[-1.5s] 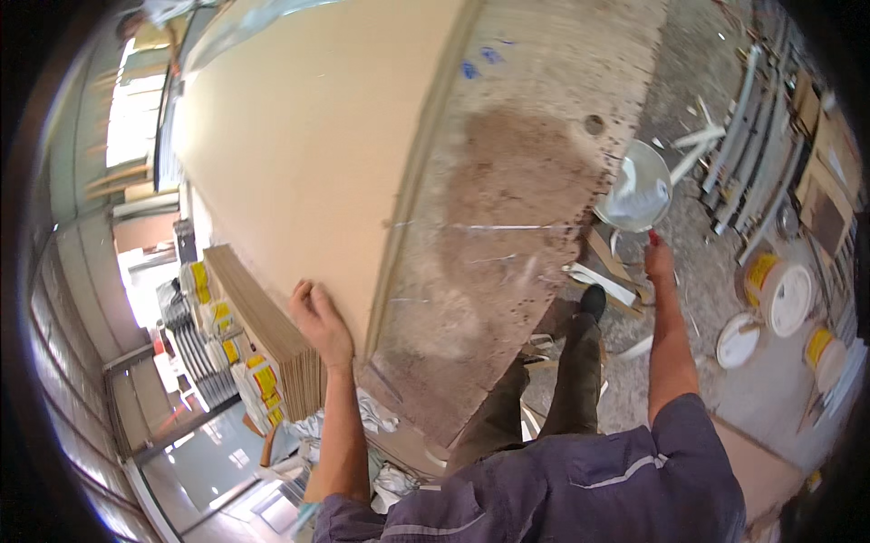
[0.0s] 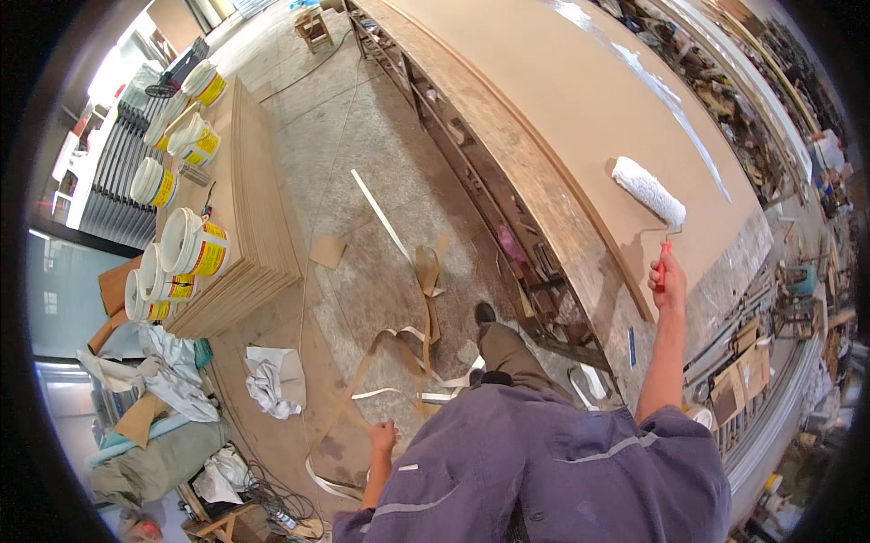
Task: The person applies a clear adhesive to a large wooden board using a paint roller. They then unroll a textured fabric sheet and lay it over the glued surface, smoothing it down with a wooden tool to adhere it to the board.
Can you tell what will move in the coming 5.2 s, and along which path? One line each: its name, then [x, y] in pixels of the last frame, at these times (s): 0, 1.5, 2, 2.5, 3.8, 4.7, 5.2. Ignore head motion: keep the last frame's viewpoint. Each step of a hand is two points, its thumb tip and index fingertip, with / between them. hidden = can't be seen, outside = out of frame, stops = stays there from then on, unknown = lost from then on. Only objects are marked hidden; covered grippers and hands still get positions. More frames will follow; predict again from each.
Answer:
white paint roller with red handle: [650, 193] outside outside outside outside outside outside
left hand: [390, 420]/[395, 430] [292, 129]/[296, 138] [295, 119]/[294, 129] [284, 79]/[283, 87] [303, 16]/[301, 21] [310, 16]/[310, 20] [318, 3]/[315, 7]
right hand: [666, 253]/[661, 248] outside outside outside outside outside outside

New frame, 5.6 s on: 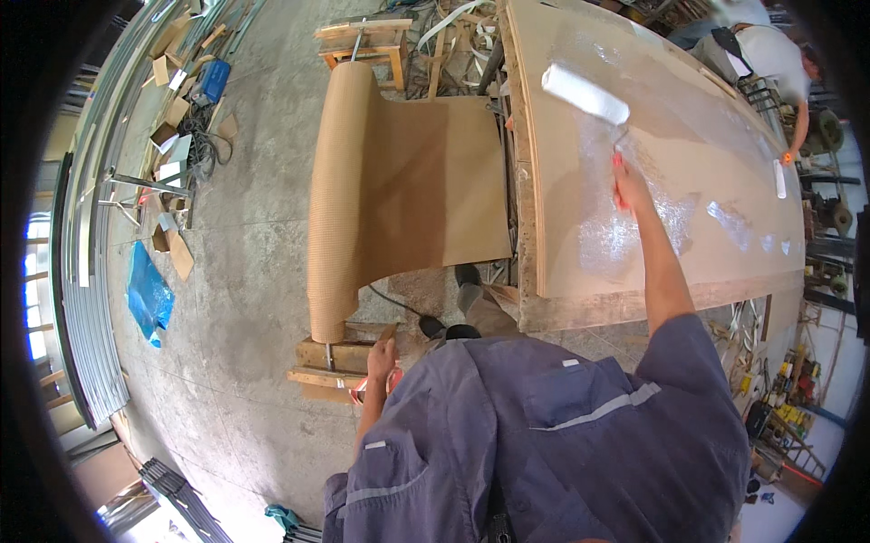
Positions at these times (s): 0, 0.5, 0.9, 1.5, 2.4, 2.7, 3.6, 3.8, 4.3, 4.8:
white paint roller with red handle: [586, 95] [594, 230] [558, 42] [576, 85] [558, 20] [558, 23] [593, 288] [590, 257] [552, 27] [563, 62]
left hand: [392, 340]/[392, 348] [407, 329]/[407, 335] [404, 349]/[410, 354] [407, 343]/[409, 348] [411, 343]/[414, 348] [405, 335]/[410, 340] [398, 350]/[396, 359] [397, 357]/[396, 365] [407, 340]/[410, 345] [395, 345]/[398, 353]
right hand: [617, 161]/[611, 162] [629, 303]/[623, 299] [597, 85]/[599, 105] [621, 141]/[619, 162] [590, 59]/[590, 79] [591, 63]/[591, 85] [632, 358]/[629, 343] [636, 322]/[631, 312] [592, 67]/[595, 92] [605, 115]/[604, 133]

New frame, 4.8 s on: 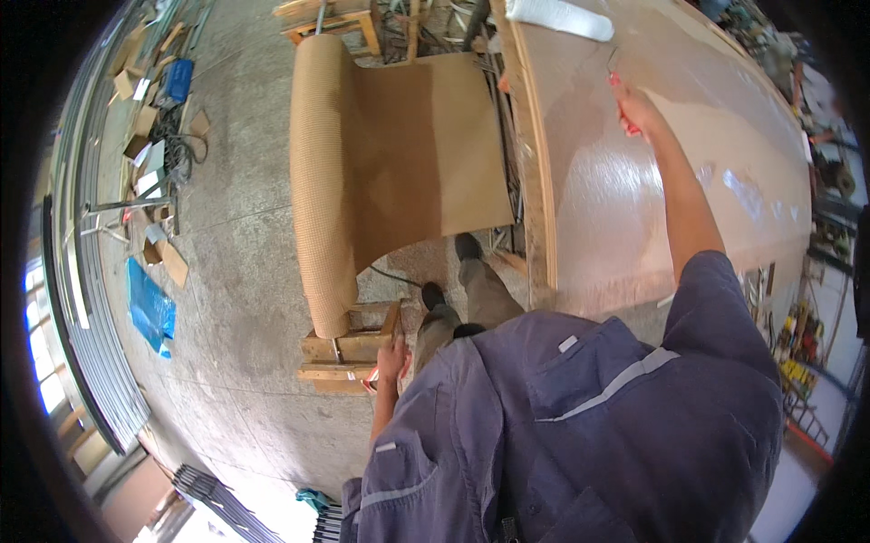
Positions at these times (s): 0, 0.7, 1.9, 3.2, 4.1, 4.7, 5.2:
white paint roller with red handle: [560, 18] [598, 249] [588, 119] [620, 246] [735, 138] [593, 147] [752, 168]
left hand: [400, 338]/[404, 345] [394, 332]/[396, 343] [402, 326]/[406, 329] [578, 318]/[552, 316] [716, 140]/[690, 131] [564, 195]/[510, 205] [733, 166]/[711, 153]
right hand: [613, 79]/[612, 98] [633, 327]/[628, 319] [640, 202]/[631, 201] [588, 375]/[584, 373] [577, 416]/[570, 419] [602, 381]/[598, 381] [568, 408]/[563, 407]

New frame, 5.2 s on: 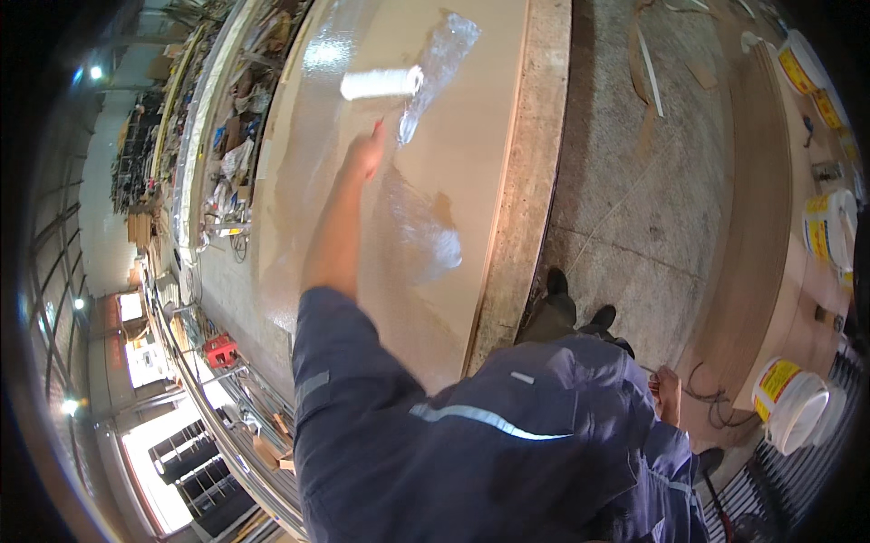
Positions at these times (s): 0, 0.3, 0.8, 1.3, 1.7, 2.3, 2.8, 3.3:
white paint roller with red handle: [382, 83] [424, 95] [417, 350] [485, 67] [431, 223] [350, 277] [365, 78] [389, 253]
left hand: [382, 127]/[376, 163] [425, 148]/[419, 184] [436, 417]/[432, 411] [480, 130]/[469, 166] [440, 304]/[434, 316] [375, 313]/[384, 328] [380, 114]/[384, 143] [410, 326]/[409, 343]
right hand: [661, 367]/[656, 372] [653, 358]/[648, 366] [672, 301]/[666, 303] [672, 356]/[668, 362] [661, 349]/[656, 354] [688, 316]/[685, 325] [688, 334]/[683, 341] [692, 282]/[688, 287]

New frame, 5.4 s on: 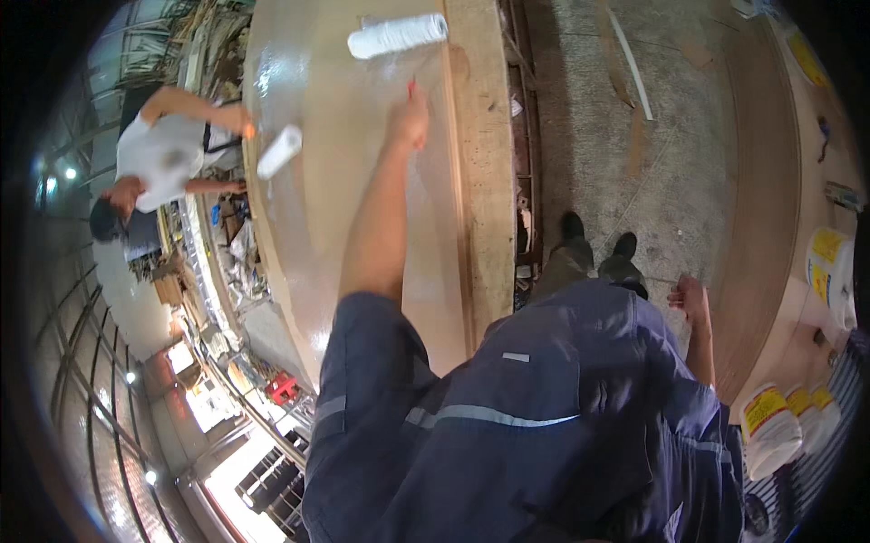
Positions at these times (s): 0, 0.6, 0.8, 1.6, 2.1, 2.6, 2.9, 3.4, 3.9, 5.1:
white paint roller with red handle: [397, 35] [412, 210] [415, 294] [375, 35] [372, 320] [305, 147] [313, 85] [351, 297] [312, 133] [373, 120]
left hand: [428, 125]/[431, 147] [438, 289]/[436, 295] [440, 362]/[441, 374] [375, 96]/[375, 134] [397, 364]/[408, 381] [318, 183]/[325, 215] [335, 111]/[341, 144] [374, 346]/[383, 368] [316, 179]/[315, 207] [391, 176]/[401, 213]
right hand: [686, 272]/[681, 280] [677, 267]/[674, 274] [685, 232]/[682, 237] [676, 331]/[670, 334] [681, 246]/[678, 250] [690, 279]/[684, 281] [692, 305]/[686, 315] [686, 253]/[680, 258] [691, 277]/[685, 286] [711, 114]/[709, 119]

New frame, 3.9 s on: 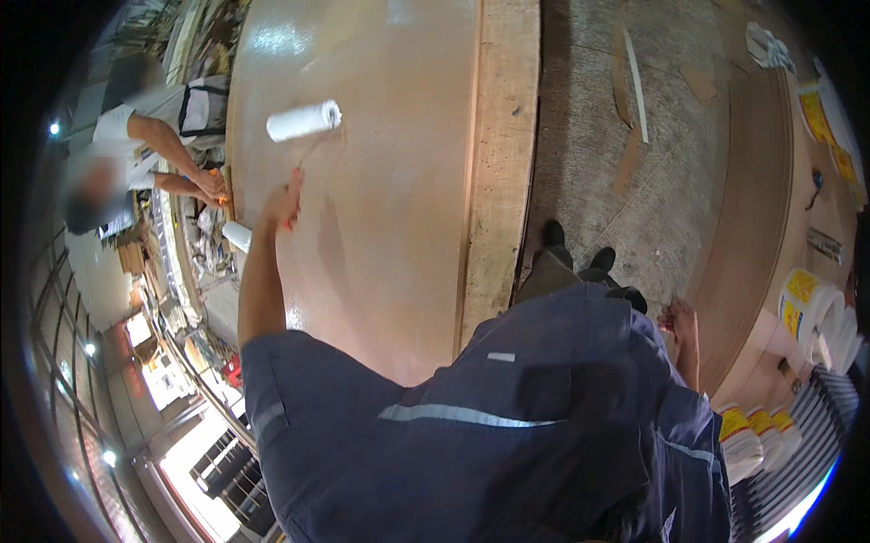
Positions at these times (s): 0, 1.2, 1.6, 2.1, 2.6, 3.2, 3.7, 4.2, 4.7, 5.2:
white paint roller with red handle: [303, 121] [375, 114] outside outside [396, 24] outside outside [358, 62] outside [334, 174]
left hand: [302, 172]/[297, 202] [392, 179]/[397, 218] outside/[357, 10] outside [401, 69]/[391, 102] outside outside/[440, 21] [382, 99]/[386, 140] outside [336, 222]/[342, 270]
right hand: [674, 299]/[668, 307] [710, 148]/[707, 153] [724, 174]/[722, 180] [697, 104]/[693, 110] [679, 77]/[675, 83] [701, 109]/[696, 114] [681, 126]/[680, 132] [677, 54]/[674, 60] [700, 107]/[697, 115] [678, 71]/[675, 77]

